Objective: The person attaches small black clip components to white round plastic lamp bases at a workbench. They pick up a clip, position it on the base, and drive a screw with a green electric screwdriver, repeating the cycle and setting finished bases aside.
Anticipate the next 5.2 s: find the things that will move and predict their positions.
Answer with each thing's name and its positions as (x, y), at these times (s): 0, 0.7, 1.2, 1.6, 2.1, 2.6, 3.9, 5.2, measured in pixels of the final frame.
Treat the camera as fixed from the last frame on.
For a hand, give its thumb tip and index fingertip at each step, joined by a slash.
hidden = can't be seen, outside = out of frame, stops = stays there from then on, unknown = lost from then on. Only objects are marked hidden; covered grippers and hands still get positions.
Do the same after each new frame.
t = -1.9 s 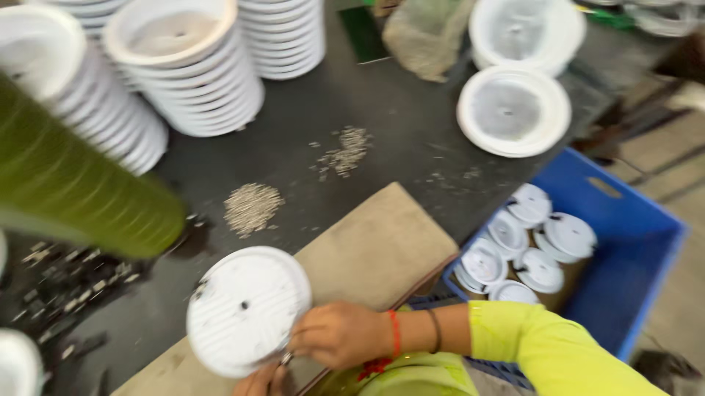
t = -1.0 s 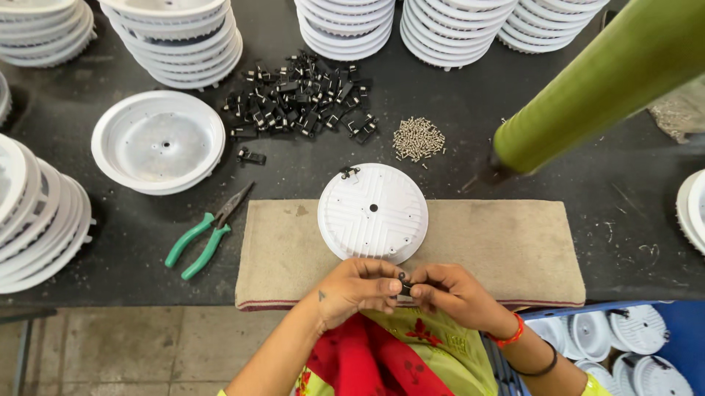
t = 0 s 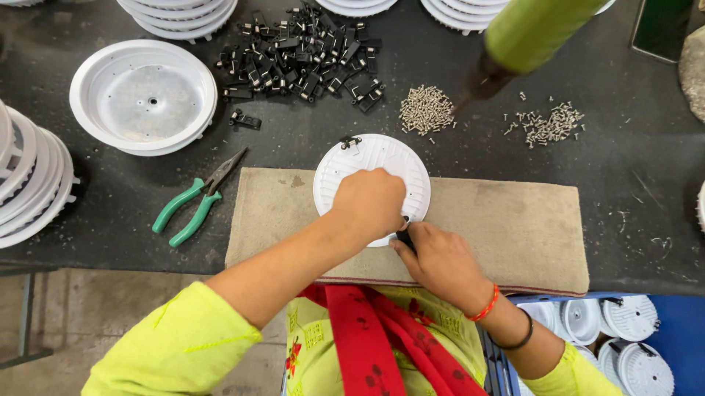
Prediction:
green electric screwdriver: (534, 33) (534, 33) (534, 33) (534, 33) (534, 33) (534, 33) (362, 212) (663, 47)
white round lamp base: (371, 189) (343, 195) (307, 192) (271, 177) (287, 169) (261, 182) (264, 196) (344, 164)
small black spring clip: (404, 234) (387, 239) (364, 229) (351, 222) (367, 213) (358, 217) (363, 227) (415, 222)
left hand: (395, 228)/(382, 211) (386, 212)/(386, 210) (349, 225)/(342, 224) (323, 219)/(314, 218) (336, 214)/(326, 214) (318, 222)/(311, 222) (321, 231)/(311, 229) (383, 223)/(355, 166)
right hand: (396, 248)/(411, 241) (377, 262)/(373, 244) (376, 145)/(372, 137) (362, 139)/(358, 131) (348, 207)/(341, 197) (399, 178)/(382, 164) (347, 209)/(361, 191) (567, 149)/(502, 108)

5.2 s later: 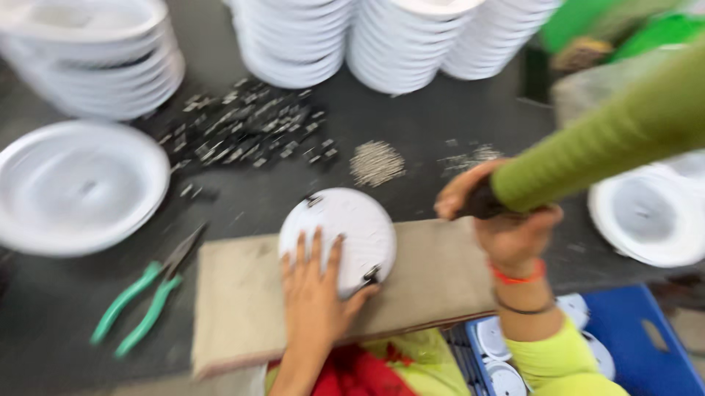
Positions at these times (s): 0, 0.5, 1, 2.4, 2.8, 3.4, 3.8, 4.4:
green electric screwdriver: (606, 137) (614, 56) stops
white round lamp base: (337, 242) (384, 236) (379, 238) (375, 251) (379, 253) (384, 254) (381, 247) (378, 245)
small black spring clip: (370, 276) (370, 276) (370, 276) (370, 276) (404, 284) (408, 285) (407, 283) (412, 277)
left hand: (373, 289)/(337, 237) (418, 285)/(384, 237) (415, 287)/(379, 240) (414, 299)/(377, 252) (414, 308)/(383, 256) (419, 308)/(389, 255) (413, 303)/(384, 251) (411, 297)/(383, 248)
right hand: (550, 215)/(480, 179) (431, 159)/(432, 156) (434, 162)/(434, 143) (432, 198)/(432, 193) (423, 295)/(422, 283) (423, 292)/(424, 280) (421, 288)/(420, 278) (424, 273)/(419, 263)

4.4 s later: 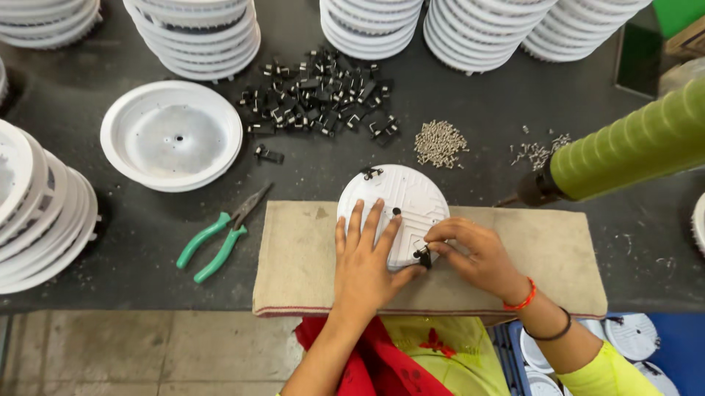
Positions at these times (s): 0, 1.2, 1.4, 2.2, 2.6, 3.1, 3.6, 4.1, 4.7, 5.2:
green electric screwdriver: (628, 148) (589, 126) (585, 183) (555, 236) (550, 239) (535, 239) (528, 238) (510, 234) (645, 186) (624, 139)
white round lamp base: (393, 216) (401, 222) (398, 220) (391, 220) (387, 221) (381, 221) (379, 220) (367, 221) (412, 297) (459, 289)
left hand: (419, 271)/(397, 219) (427, 276)/(404, 224) (426, 276)/(403, 223) (420, 276)/(398, 224) (417, 275)/(394, 224) (411, 274)/(389, 223) (409, 273)/(387, 223) (397, 271)/(374, 225) (434, 373)/(446, 340) (473, 355)/(492, 339)
right hand: (436, 250)/(432, 239) (563, 143)/(589, 110) (520, 195)/(548, 174) (472, 249)/(487, 231) (471, 254)/(484, 234) (463, 249)/(476, 230) (442, 244)/(459, 226) (417, 246)/(432, 231) (601, 242)/(609, 224) (589, 226)/(612, 191)

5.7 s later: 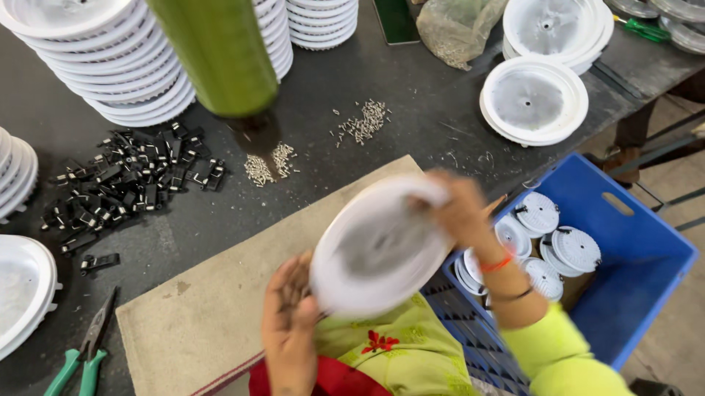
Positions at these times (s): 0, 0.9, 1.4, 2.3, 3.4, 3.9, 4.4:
green electric screwdriver: (220, 61) (220, 61) (220, 61) (220, 61) (342, 135) (327, 128) (310, 141)
white round lamp base: (380, 244) (582, 109) hidden hidden hidden hidden hidden
white round lamp base: (15, 293) (15, 293) (15, 293) (24, 266) (265, 239) (258, 237) (251, 236)
beige cloth-covered board: (281, 291) (312, 268) (346, 235) (333, 245) (329, 251) stops
left hand: (301, 305)/(284, 270) (249, 334)/(243, 338) (250, 306)/(237, 311) outside (271, 255)/(229, 224) stops
right hand: (416, 196)/(421, 180) (574, 114)/(576, 111) (426, 207)/(423, 187) (389, 191)/(391, 182) (253, 188)/(258, 159) (251, 186)/(257, 160) (252, 192)/(261, 169)

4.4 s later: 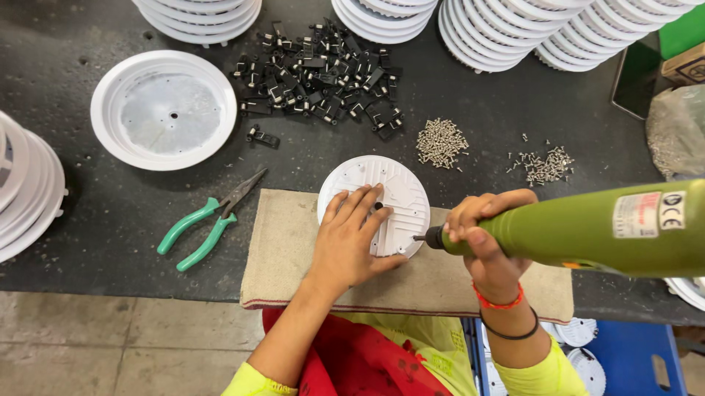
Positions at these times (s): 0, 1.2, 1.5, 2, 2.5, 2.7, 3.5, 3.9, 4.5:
green electric screwdriver: (573, 229) (609, 238) (660, 240) (641, 119) stops
small black spring clip: (262, 137) (304, 161) (300, 183) (379, 268) (407, 275) (409, 277) (418, 281) (412, 275) (417, 296)
left hand: (400, 257)/(388, 210) (307, 168)/(302, 155) (318, 195)/(314, 173) (384, 277)/(389, 261) (410, 286)/(412, 272) (409, 287)/(409, 276) (415, 296)/(413, 287) (411, 282)/(410, 285) (424, 306)/(420, 308)
right hand: (475, 231)/(493, 212) (475, 249)/(491, 224) (472, 256)/(477, 228) (412, 270)/(415, 250) (432, 283)/(429, 273) (436, 286)/(433, 276) (437, 290)/(437, 284) (437, 280)/(427, 274) (434, 301)/(427, 307)

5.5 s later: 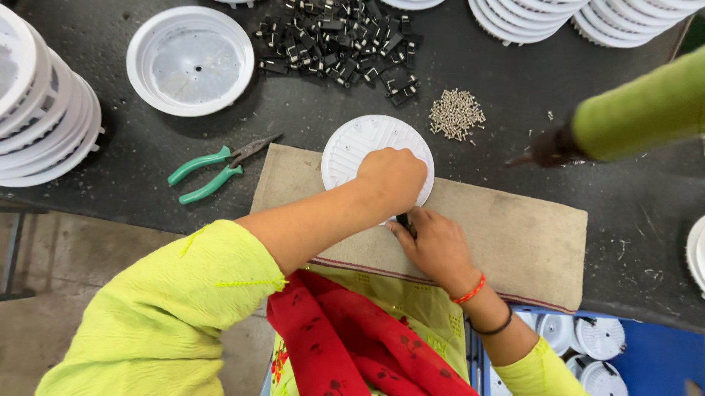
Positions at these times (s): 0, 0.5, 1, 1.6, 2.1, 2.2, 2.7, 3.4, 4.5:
green electric screwdriver: (633, 116) (633, 116) (633, 116) (633, 116) (633, 116) (633, 116) (633, 116) (541, 104) (515, 221)
white round lamp base: (378, 168) (374, 181) (370, 180) (383, 182) (385, 179) (384, 180) (382, 180) (380, 184) (378, 176)
small black spring clip: (404, 221) (391, 231) (388, 237) (403, 228) (408, 225) (407, 225) (409, 223) (407, 227) (409, 218)
left hand: (404, 190)/(403, 185) (393, 212)/(398, 202) (386, 218)/(384, 213) (402, 230)/(391, 227) (407, 228)/(392, 225) (406, 229)/(393, 225) (409, 229)/(394, 225) (405, 232)/(391, 228) (404, 226)/(397, 223)
right hand: (391, 227)/(410, 224) (411, 216)/(405, 204) (412, 214)/(410, 206) (498, 146)/(496, 138) (475, 147)/(474, 140) (475, 150)/(475, 143) (422, 224)/(420, 213) (571, 128)/(599, 80) (480, 213)/(502, 200)

